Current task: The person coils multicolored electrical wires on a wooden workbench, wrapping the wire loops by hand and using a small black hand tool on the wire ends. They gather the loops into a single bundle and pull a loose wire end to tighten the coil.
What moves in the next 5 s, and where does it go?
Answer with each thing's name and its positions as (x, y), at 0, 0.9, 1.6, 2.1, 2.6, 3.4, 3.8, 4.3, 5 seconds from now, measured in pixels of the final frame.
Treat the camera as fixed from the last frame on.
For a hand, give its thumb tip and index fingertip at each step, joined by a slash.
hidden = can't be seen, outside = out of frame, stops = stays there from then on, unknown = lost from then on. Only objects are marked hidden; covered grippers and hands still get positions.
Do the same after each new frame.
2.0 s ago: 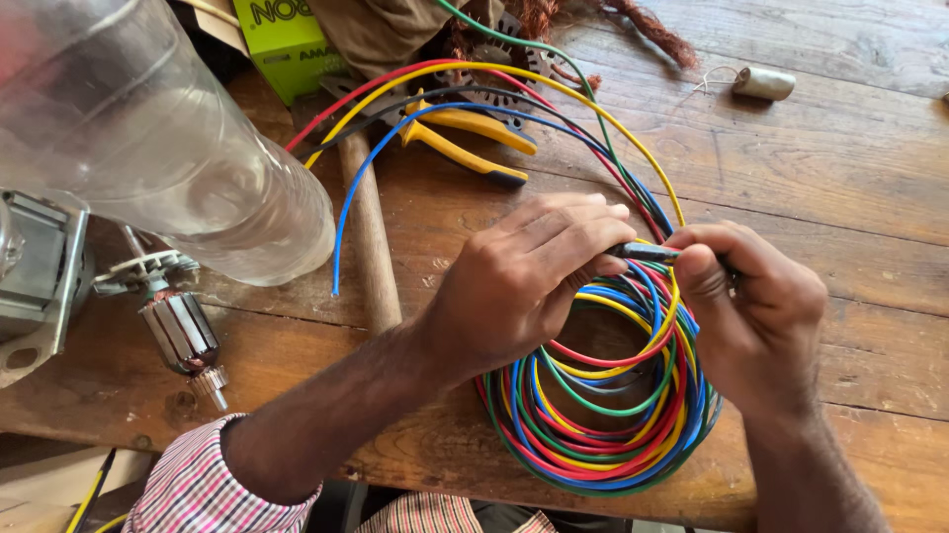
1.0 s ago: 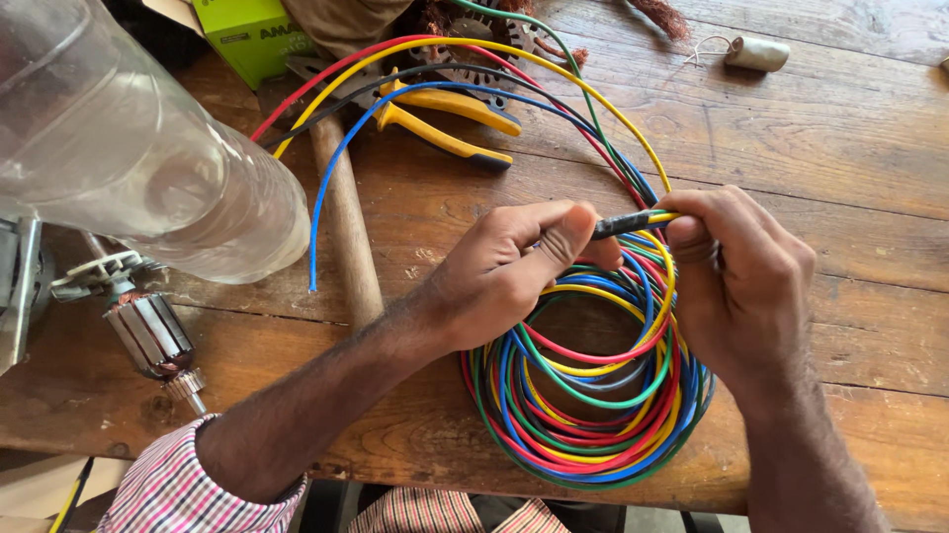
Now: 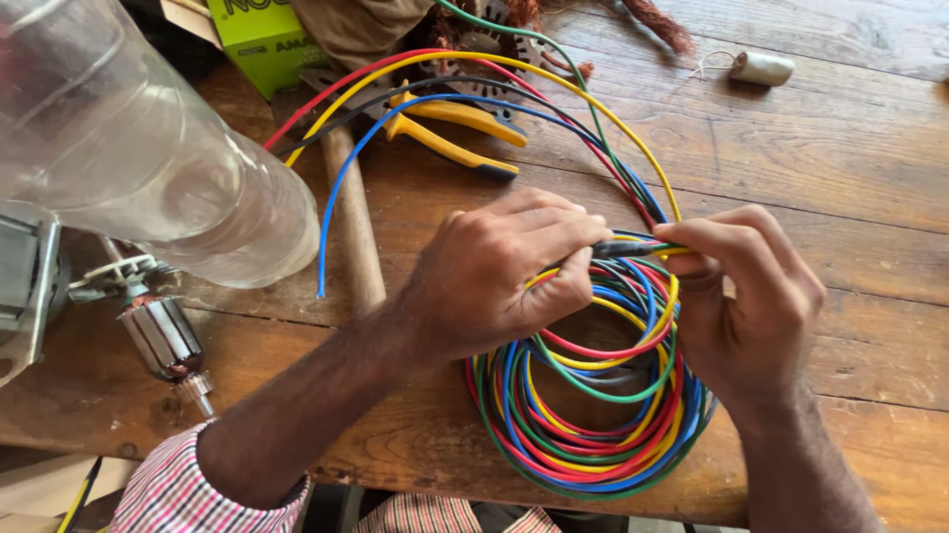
coil of multicolored electrical wires: (592, 367) (570, 372) (572, 373) (574, 372) (573, 371) (574, 372) (576, 370) (569, 367) (586, 367)
left hand: (583, 267)/(598, 232) (531, 291)/(522, 269) (538, 253)/(541, 233) (529, 249)/(526, 228) (514, 239)/(514, 231) (542, 242)/(548, 209) (532, 241)/(537, 231) (532, 248)/(537, 267) (608, 276)/(608, 195)
right hand: (683, 231)/(670, 221) (605, 271)/(602, 243) (635, 253)/(626, 225) (627, 263)/(616, 232) (601, 264)/(609, 239) (642, 253)/(627, 226) (612, 255)/(619, 226) (582, 301)/(594, 268) (677, 234)/(670, 219)

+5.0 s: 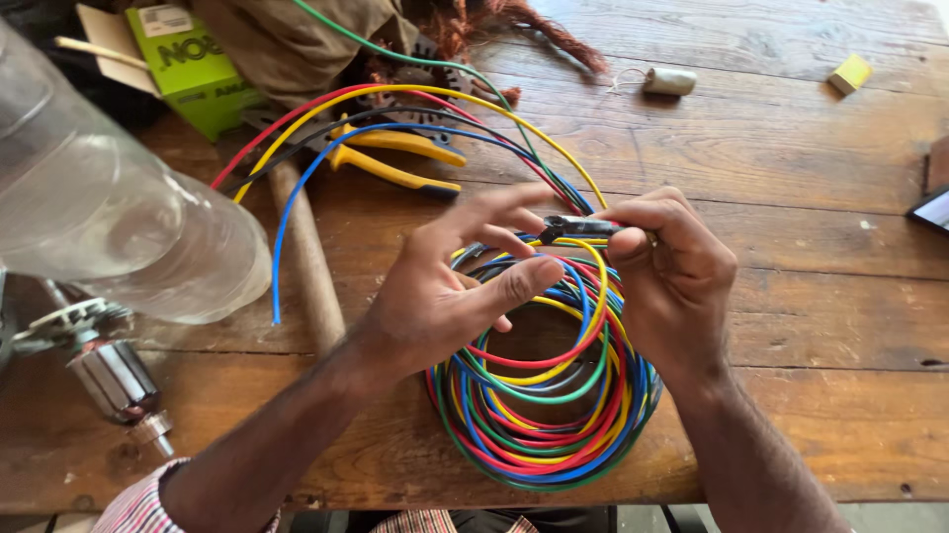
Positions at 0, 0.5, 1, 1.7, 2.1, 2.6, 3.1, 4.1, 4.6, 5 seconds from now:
left hand: (548, 274)/(543, 201) (545, 287)/(557, 289) (502, 246)/(509, 289) (542, 280)/(535, 318) (544, 285)/(542, 206) (564, 303)/(560, 292) (533, 273)/(517, 280) (525, 254)/(541, 244) (508, 324)/(522, 302) (512, 314)/(518, 296)
right hand: (607, 230)/(601, 218) (574, 247)/(584, 222) (545, 309)/(543, 275) (587, 243)/(588, 226) (579, 246)/(585, 222) (582, 257)/(584, 226) (576, 308)/(548, 279) (548, 280)/(574, 248) (541, 309)/(546, 281) (547, 309)/(545, 281)

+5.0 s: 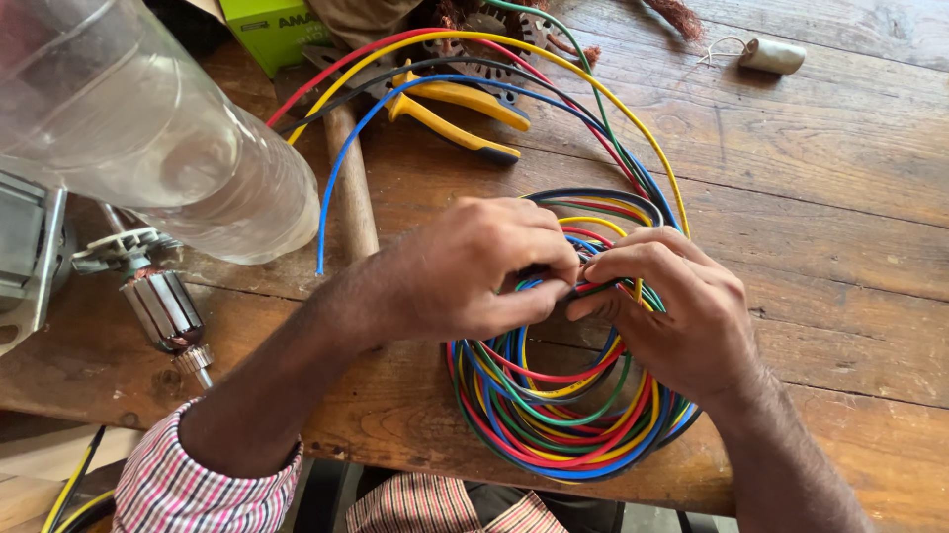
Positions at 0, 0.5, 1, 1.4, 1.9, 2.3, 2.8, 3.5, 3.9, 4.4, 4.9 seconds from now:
left hand: (556, 297)/(565, 279) (544, 308)/(560, 285) (557, 308)/(558, 285) (562, 298)/(568, 276) (566, 294)/(568, 296) (568, 266)/(564, 285) (580, 268)/(583, 296) (553, 197)/(591, 185) (601, 245)/(613, 225) (590, 256)/(591, 238) (592, 270)/(591, 257)
right hand: (592, 297)/(596, 267) (575, 305)/(589, 274) (576, 306)/(588, 281) (577, 318)/(589, 301) (587, 311)/(593, 283) (597, 293)/(590, 256) (603, 273)/(613, 253) (638, 227)/(654, 209) (617, 246)/(630, 215) (616, 255)/(628, 234) (618, 253)/(633, 231)

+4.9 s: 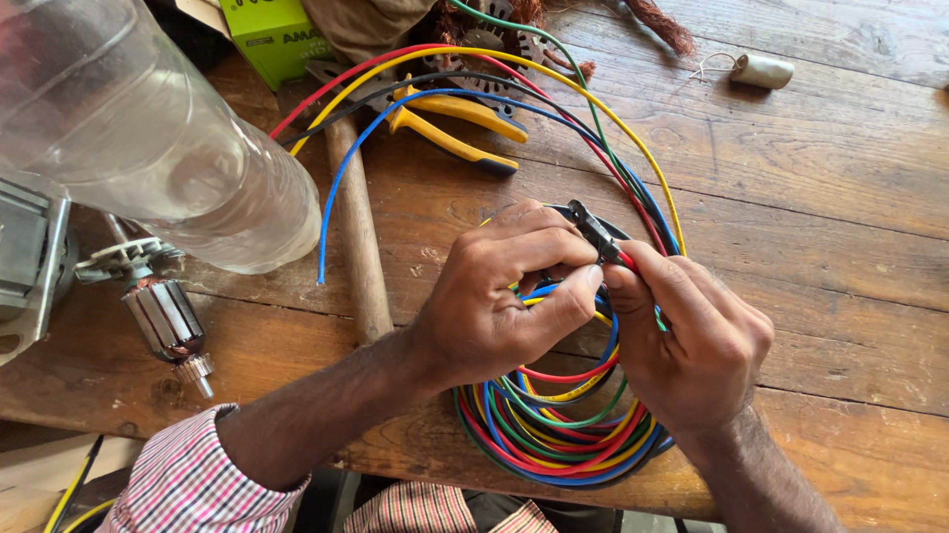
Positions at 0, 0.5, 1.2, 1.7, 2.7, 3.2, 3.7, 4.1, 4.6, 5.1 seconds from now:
left hand: (588, 280)/(587, 267) (590, 276)/(588, 265) (606, 260)/(604, 234) (592, 277)/(589, 257) (599, 289)/(596, 277) (556, 282)/(600, 217) (573, 256)/(571, 264) (571, 278)/(567, 293) (579, 247)/(603, 220) (598, 268)/(588, 279)
right hand: (614, 263)/(628, 242) (615, 256)/(631, 241) (612, 257)/(634, 238) (609, 266)/(616, 224) (603, 278)/(601, 221) (595, 278)/(596, 230) (588, 295)/(585, 262) (608, 293)/(597, 274) (634, 250)/(645, 221) (636, 245)/(638, 186)

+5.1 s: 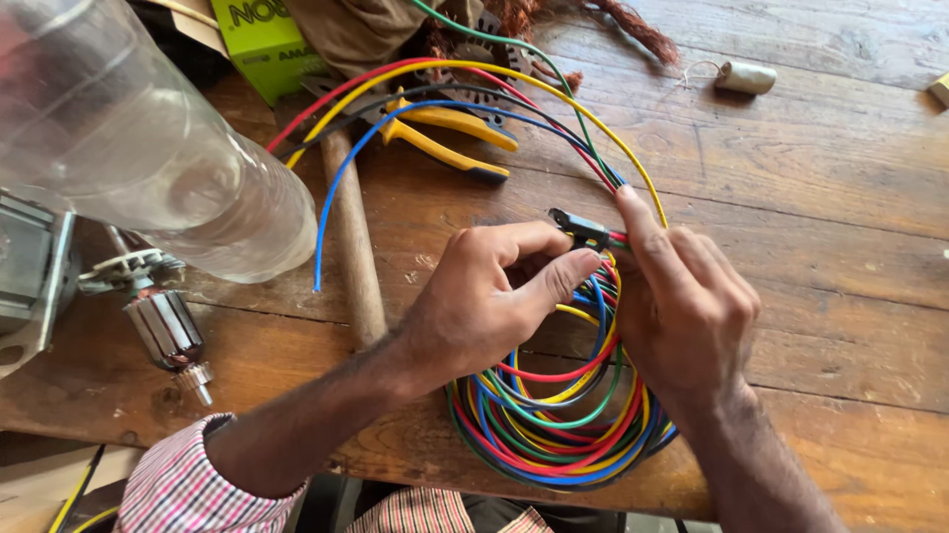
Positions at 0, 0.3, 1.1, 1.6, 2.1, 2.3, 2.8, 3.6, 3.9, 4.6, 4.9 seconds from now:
coil of multicolored electrical wires: (562, 364) (562, 363) (564, 355) (550, 368) (541, 359) (553, 360) (570, 362) (570, 361) (575, 360) (562, 353) (564, 353)
left hand: (590, 270)/(581, 282) (597, 277)/(602, 303) (571, 289)/(601, 236) (531, 271)/(523, 260) (554, 313)/(532, 312) (605, 431)/(560, 426) (577, 281)/(573, 189) (558, 289)/(573, 262) (582, 318)/(599, 294) (546, 276)/(551, 248) (537, 280)/(558, 233)
right hand: (627, 247)/(627, 190) (639, 239)/(638, 185) (616, 249)/(622, 208) (579, 265)/(584, 211) (590, 264)/(589, 209) (672, 182)/(670, 165) (652, 229)/(661, 189) (612, 287)/(583, 224) (589, 308)/(592, 277) (566, 288)/(589, 228) (551, 294)/(561, 248)

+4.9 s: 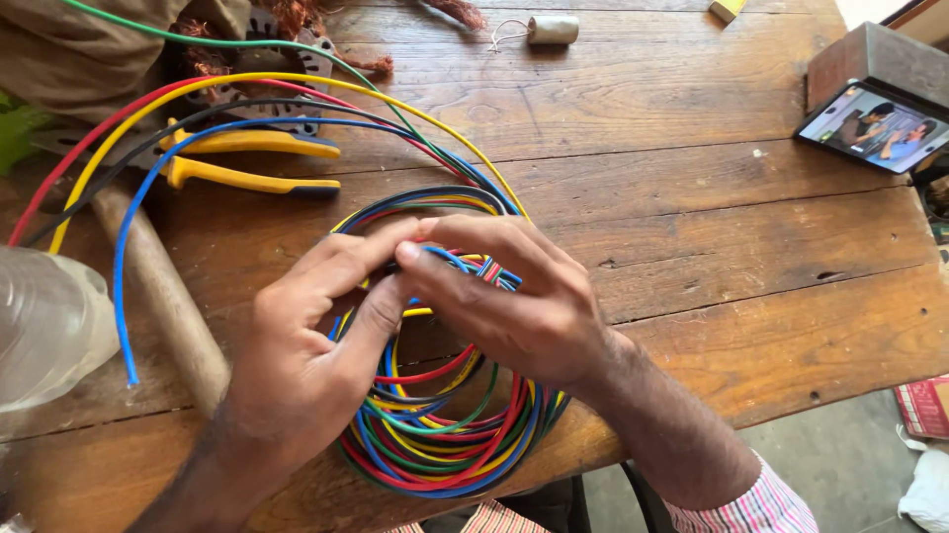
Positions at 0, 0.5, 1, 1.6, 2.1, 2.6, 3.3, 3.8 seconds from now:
left hand: (403, 289)/(410, 234) (408, 289)/(416, 223) (400, 289)/(400, 256) (420, 297)/(435, 272) (388, 265)/(376, 216) (458, 352)/(451, 300) (453, 344)/(452, 301) (440, 342)/(446, 299)
right hand: (424, 296)/(408, 254) (435, 278)/(425, 252) (430, 301)/(406, 275) (425, 287)/(424, 245) (496, 236)/(499, 215) (491, 214)/(484, 189) outside (511, 190)/(517, 160)

